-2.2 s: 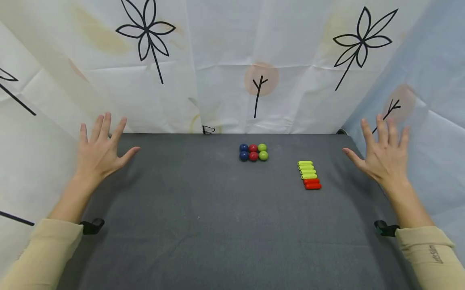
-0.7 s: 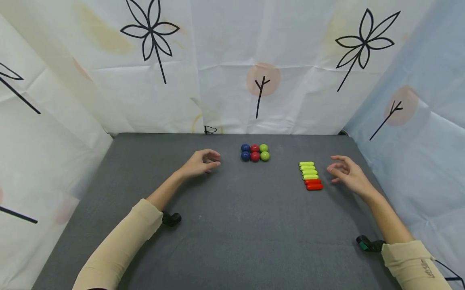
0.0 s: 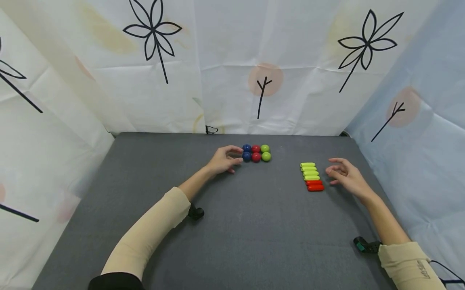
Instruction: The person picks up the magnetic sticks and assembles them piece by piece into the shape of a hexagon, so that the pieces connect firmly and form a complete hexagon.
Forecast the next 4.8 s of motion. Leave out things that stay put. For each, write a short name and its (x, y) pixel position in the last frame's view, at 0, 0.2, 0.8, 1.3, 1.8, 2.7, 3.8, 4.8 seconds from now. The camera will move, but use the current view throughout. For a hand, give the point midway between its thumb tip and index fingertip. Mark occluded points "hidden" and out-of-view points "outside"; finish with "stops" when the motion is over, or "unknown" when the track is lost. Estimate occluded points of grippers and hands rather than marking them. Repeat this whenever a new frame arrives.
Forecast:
blue magnetic ball: (247, 157) (247, 157) (249, 163) (248, 167) (240, 173) (229, 199) (226, 204) (227, 204)
left hand: (242, 156) (244, 155) (248, 163) (247, 166) (239, 171) (228, 199) (226, 204) (226, 204)
right hand: (328, 165) (329, 166) (329, 167) (326, 163) (316, 160) (314, 158) (311, 162) (310, 160)

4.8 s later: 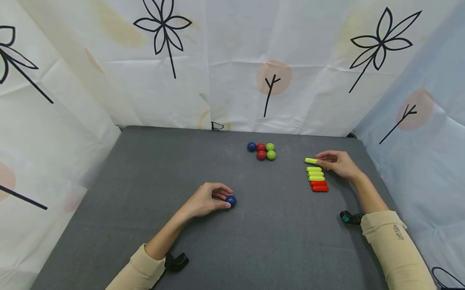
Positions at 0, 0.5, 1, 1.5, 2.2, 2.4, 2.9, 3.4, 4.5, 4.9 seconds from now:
yellow magnetic stick: (312, 161) (299, 157) (270, 178) (245, 197) (242, 198) stops
left hand: (230, 201) (230, 201) (231, 201) (231, 201) (236, 198) (240, 198) stops
right hand: (316, 160) (304, 158) (275, 178) (249, 197) (245, 198) (245, 196) (249, 185) (254, 150) (249, 145) (248, 143)

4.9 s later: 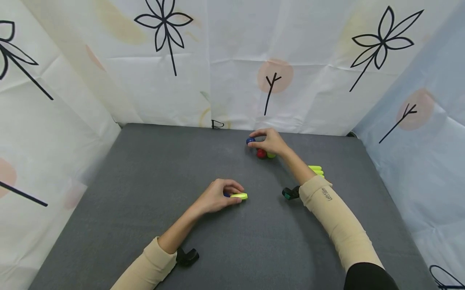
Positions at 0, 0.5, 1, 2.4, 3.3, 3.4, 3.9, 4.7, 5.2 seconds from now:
yellow magnetic stick: (239, 197) (239, 196) (239, 195) (234, 193) (233, 193) (233, 193) (233, 193) (232, 189) (230, 188)
blue magnetic ball: (251, 142) (253, 156) (255, 188) (246, 193) (246, 191) (246, 191) (246, 191) (244, 189) (242, 187)
left hand: (242, 197) (242, 196) (242, 196) (247, 194) (248, 193) (248, 193) (248, 193) (245, 190) (244, 188)
right hand: (249, 141) (252, 157) (253, 189) (250, 194) (279, 171) (284, 167) (309, 159) (314, 166) (311, 162)

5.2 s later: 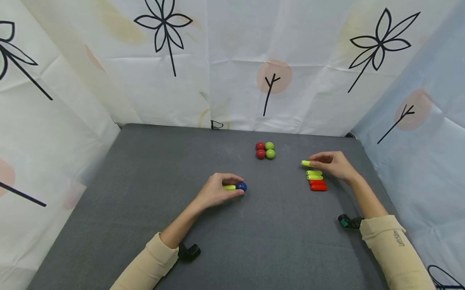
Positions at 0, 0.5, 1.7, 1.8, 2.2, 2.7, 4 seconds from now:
yellow magnetic stick: (309, 164) (289, 166) (252, 185) stops
right hand: (310, 163) (291, 166) (253, 184) (252, 184) (250, 184) (253, 179) (260, 156)

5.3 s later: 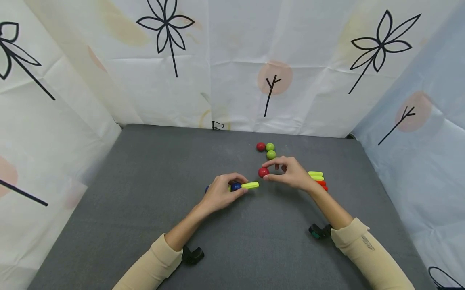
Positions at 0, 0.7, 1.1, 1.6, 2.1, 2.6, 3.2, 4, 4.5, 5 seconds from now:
yellow magnetic stick: (229, 188) hidden hidden (214, 190) stops
red magnetic ball: (264, 172) (264, 184) (264, 185) (260, 185) stops
yellow magnetic stick: (315, 173) (315, 173) (315, 173) (315, 173) (315, 173) (315, 173) (315, 173) (303, 169) (282, 174) (270, 182)
left hand: (247, 187) (247, 187) (252, 186) (258, 186) stops
right hand: (264, 175) (263, 186) (264, 186) (263, 186) (267, 184) (302, 169) (316, 172) (305, 169) (285, 175) (271, 183)

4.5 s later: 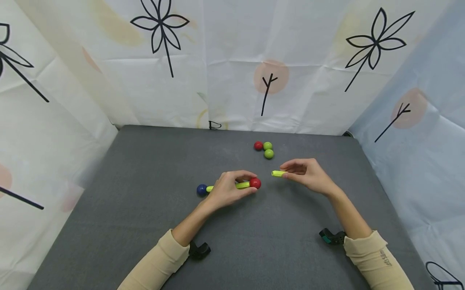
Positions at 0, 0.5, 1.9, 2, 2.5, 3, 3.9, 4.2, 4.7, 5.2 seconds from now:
blue magnetic ball: (202, 190) (201, 190) (196, 192) (195, 191) stops
red magnetic ball: (255, 184) (254, 183) (248, 184) stops
yellow magnetic stick: (280, 173) (268, 181) (263, 183) (262, 183) stops
right hand: (282, 174) (269, 182) (264, 183) (264, 183) (274, 177) (292, 166) (263, 144) (257, 145) (255, 143) (259, 148)

